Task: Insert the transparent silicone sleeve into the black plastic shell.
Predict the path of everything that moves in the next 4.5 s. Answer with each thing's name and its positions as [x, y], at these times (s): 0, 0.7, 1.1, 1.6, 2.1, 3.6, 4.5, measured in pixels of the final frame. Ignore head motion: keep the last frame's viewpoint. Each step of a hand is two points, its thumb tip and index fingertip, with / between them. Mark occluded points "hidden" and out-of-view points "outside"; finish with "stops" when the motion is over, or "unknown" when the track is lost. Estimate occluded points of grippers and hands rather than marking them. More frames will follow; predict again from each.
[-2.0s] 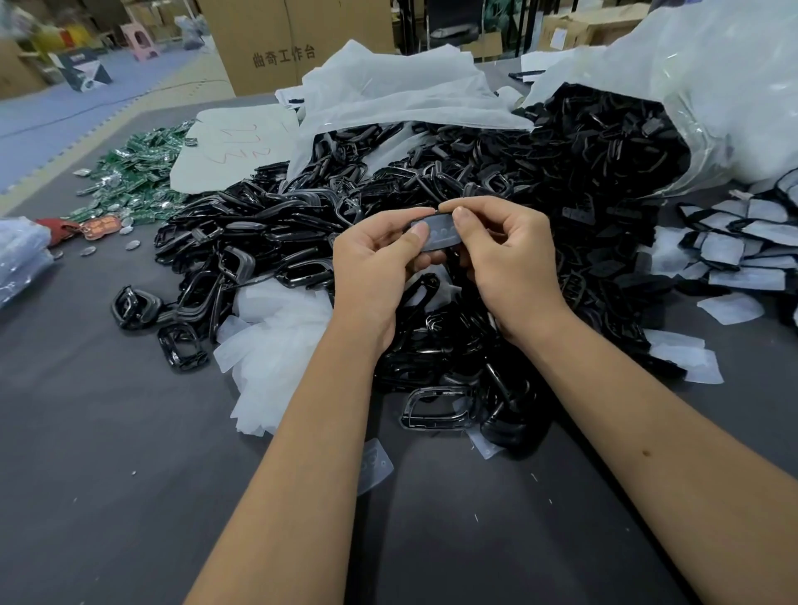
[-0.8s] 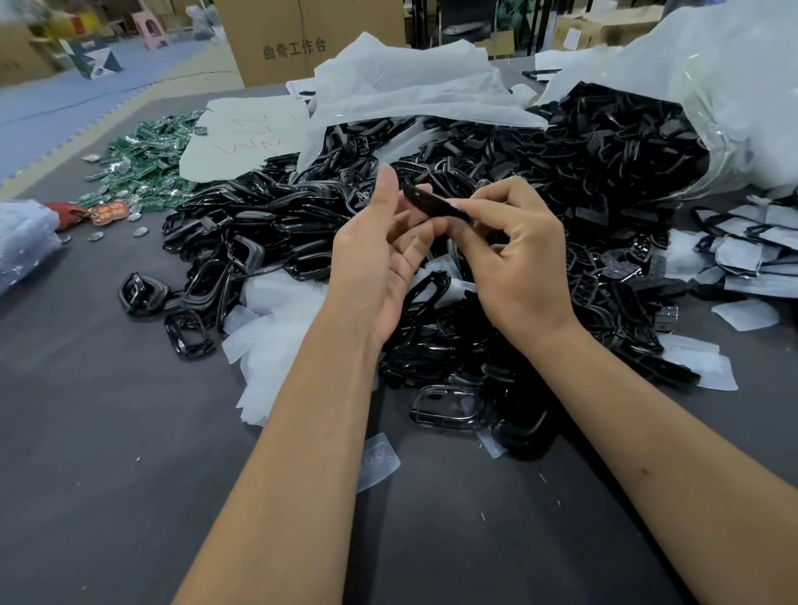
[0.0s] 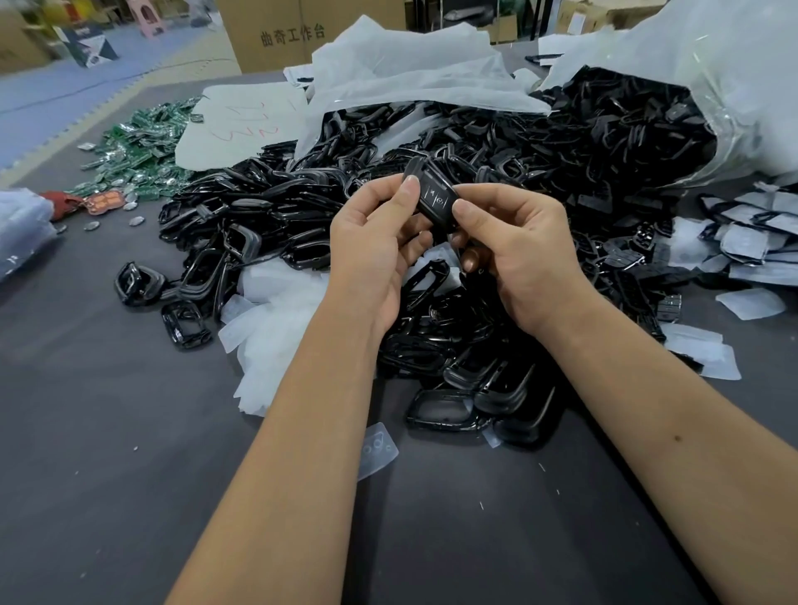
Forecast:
black plastic key shell: [434, 196] [437, 189] [447, 213] [451, 213] [461, 209] stops
transparent silicone sleeve: [435, 199] [443, 205] [447, 208] [454, 213] stops
left hand: [416, 190]/[420, 189] [415, 188]/[422, 189] [433, 200]/[437, 210] [445, 220]/[447, 202] [429, 207]/[445, 196] [418, 201]/[436, 217] [441, 208]/[436, 216]
right hand: [454, 212]/[447, 200] [450, 218]/[451, 201] [477, 219]/[455, 210] [474, 198]/[459, 214] [475, 201]/[472, 212] [482, 196]/[474, 206] [479, 198]/[471, 205]

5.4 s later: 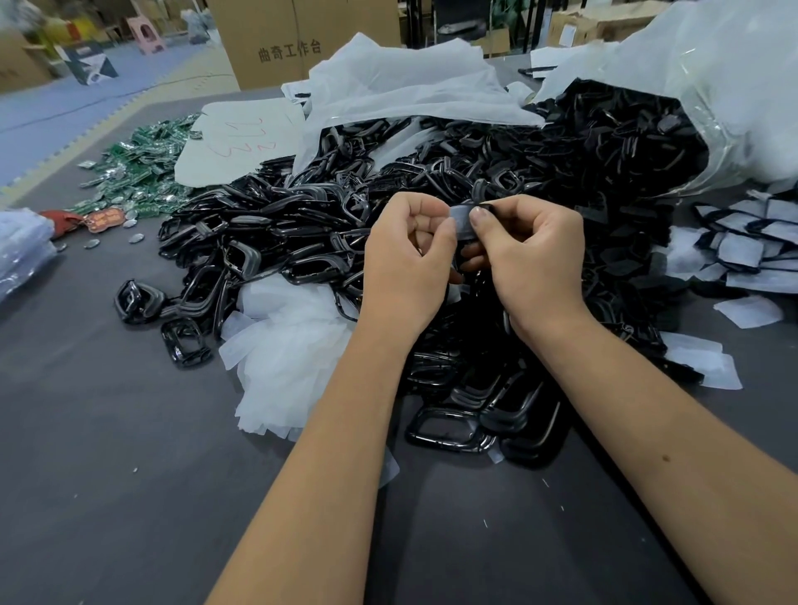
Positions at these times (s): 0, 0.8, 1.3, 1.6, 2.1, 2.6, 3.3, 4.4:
left hand: [440, 225]/[441, 216] [401, 204]/[411, 229] [453, 219]/[446, 229] [445, 222]/[441, 233] [451, 230]/[448, 218] [451, 226]/[445, 226] [459, 229]/[447, 244] [403, 207]/[398, 223]

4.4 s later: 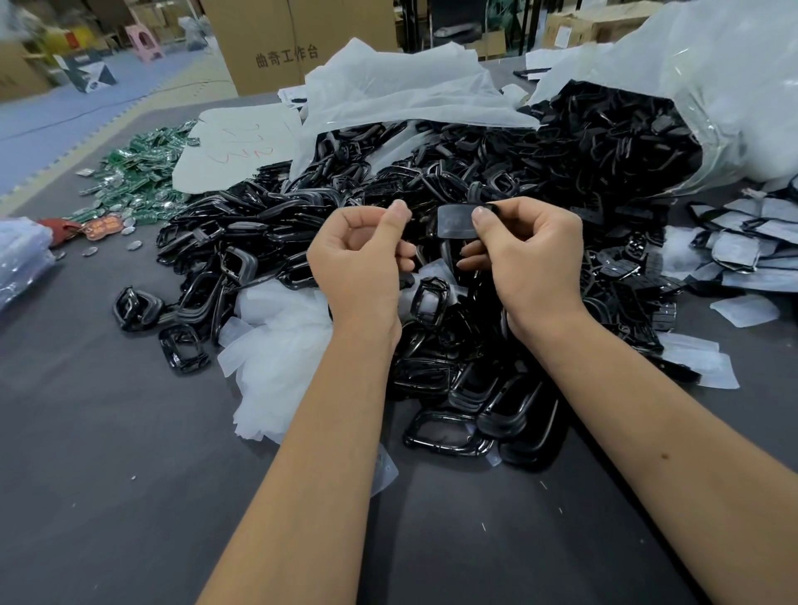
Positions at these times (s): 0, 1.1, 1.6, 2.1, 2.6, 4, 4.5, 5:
black plastic key shell: [463, 221] [462, 222] [463, 222] [463, 221] [452, 226] [452, 225] [441, 231] [440, 235]
transparent silicone sleeve: [456, 221] [457, 221] [452, 221] [458, 221] [449, 226] [450, 225] [441, 231] [440, 235]
left hand: [399, 211]/[394, 227] [447, 224]/[446, 228] [451, 233]/[439, 238] [397, 210]/[396, 228] [432, 230]/[431, 218] [394, 213]/[409, 217] [433, 242]/[437, 224] [436, 242]/[439, 229]
right hand: [479, 211]/[474, 222] [473, 212]/[467, 220] [470, 214]/[466, 221] [479, 211]/[474, 220] [468, 220]/[459, 225] [472, 215]/[461, 223] [465, 223]/[449, 230] [463, 214]/[456, 227]

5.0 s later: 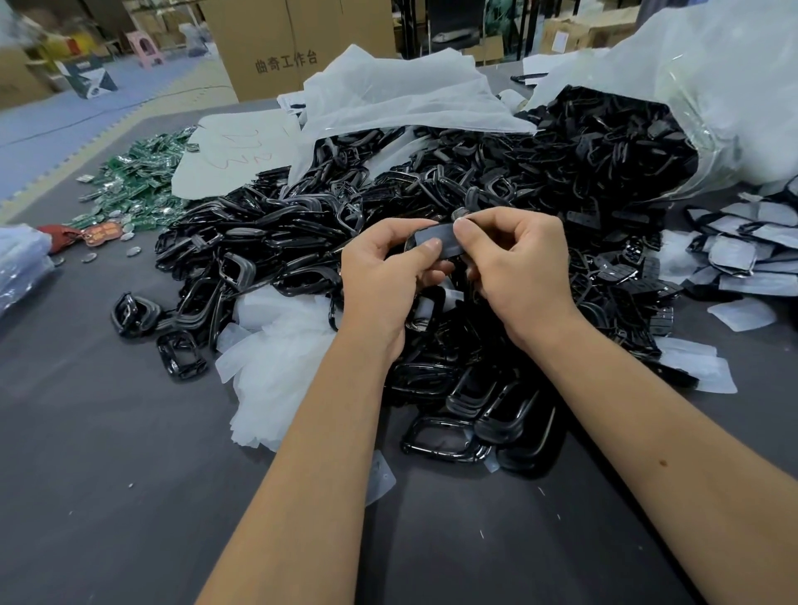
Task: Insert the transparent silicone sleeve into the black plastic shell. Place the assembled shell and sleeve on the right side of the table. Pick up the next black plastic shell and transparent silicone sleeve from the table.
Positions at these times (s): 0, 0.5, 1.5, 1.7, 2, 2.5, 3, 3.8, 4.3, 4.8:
black plastic key shell: [438, 241] [431, 236] [432, 228] [436, 229] [433, 234] [613, 230] outside hidden hidden hidden
left hand: [433, 248]/[437, 234] [421, 238]/[423, 232] [415, 215]/[423, 223] [417, 216]/[426, 214] [410, 223]/[419, 210] [581, 238]/[596, 226] [752, 292]/[781, 270] [451, 253]/[475, 216] [426, 231]/[427, 224] [406, 251]/[395, 245]
right hand: [461, 220]/[453, 233] [453, 221]/[448, 208] [454, 237]/[447, 217] [458, 242]/[453, 215] [454, 247]/[451, 219] [649, 238]/[629, 222] outside [564, 267]/[528, 260] [527, 209]/[524, 195] [467, 232]/[462, 224]

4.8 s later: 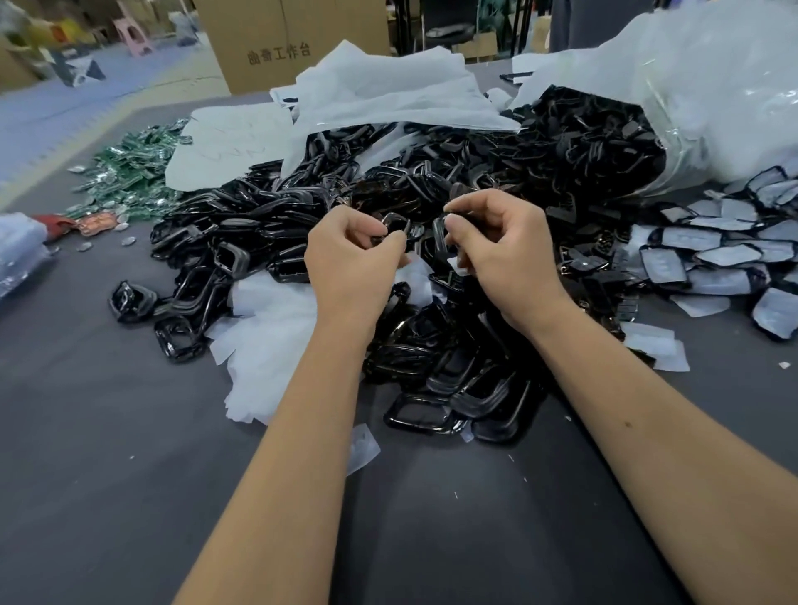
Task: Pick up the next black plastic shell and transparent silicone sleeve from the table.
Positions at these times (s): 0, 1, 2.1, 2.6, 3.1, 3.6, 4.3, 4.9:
black plastic key shell: [394, 228] [410, 215] [425, 229] [424, 229] [425, 228] [422, 234] [417, 231] [423, 216]
left hand: [394, 241]/[383, 235] [380, 221]/[382, 207] [406, 227]/[400, 211] [412, 226]/[402, 223] [409, 221]/[409, 226] [407, 223]/[402, 228] [398, 216]/[389, 224] [409, 216]/[405, 216]
right hand: [451, 223]/[446, 216] [451, 218]/[451, 210] [451, 216]/[440, 218] [433, 241]/[436, 218] [430, 238]/[436, 219] [424, 246]/[437, 229] [435, 231]/[429, 224] [449, 225]/[447, 230]

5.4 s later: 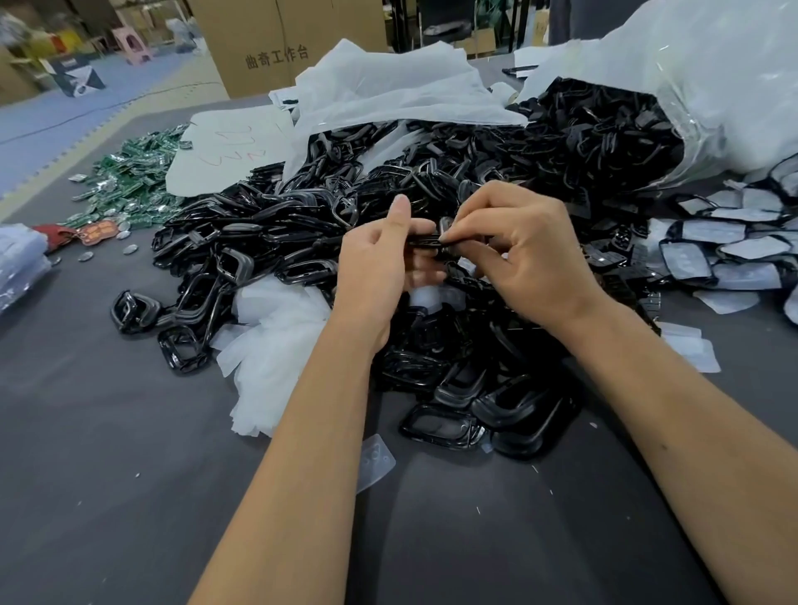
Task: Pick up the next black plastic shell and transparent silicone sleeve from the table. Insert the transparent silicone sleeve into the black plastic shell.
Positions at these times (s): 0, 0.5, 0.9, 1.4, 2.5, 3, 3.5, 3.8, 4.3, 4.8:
black plastic key shell: [426, 242] [417, 219] [424, 210] [437, 227] [430, 217] [422, 216] [421, 224] [432, 227] [438, 233] [436, 235]
transparent silicone sleeve: [466, 264] [485, 261] [470, 228] [467, 225] [455, 227] [458, 220] [441, 232] stops
left hand: [407, 207]/[434, 236] [405, 227]/[404, 214] [417, 226]/[415, 210] [430, 238]/[430, 222] [424, 232]/[421, 213] [415, 229]/[411, 211] [426, 234]/[418, 217] [436, 233]/[430, 214] [420, 247]/[445, 218] [419, 245]/[442, 217]
right hand: [456, 242]/[449, 238] [458, 265]/[476, 256] [457, 237]/[460, 203] [453, 235]/[466, 213] [462, 226]/[462, 216] [466, 223]/[469, 222] [455, 223]/[456, 223] [454, 222]/[466, 232] [467, 209]/[476, 226] [465, 213]/[474, 229]

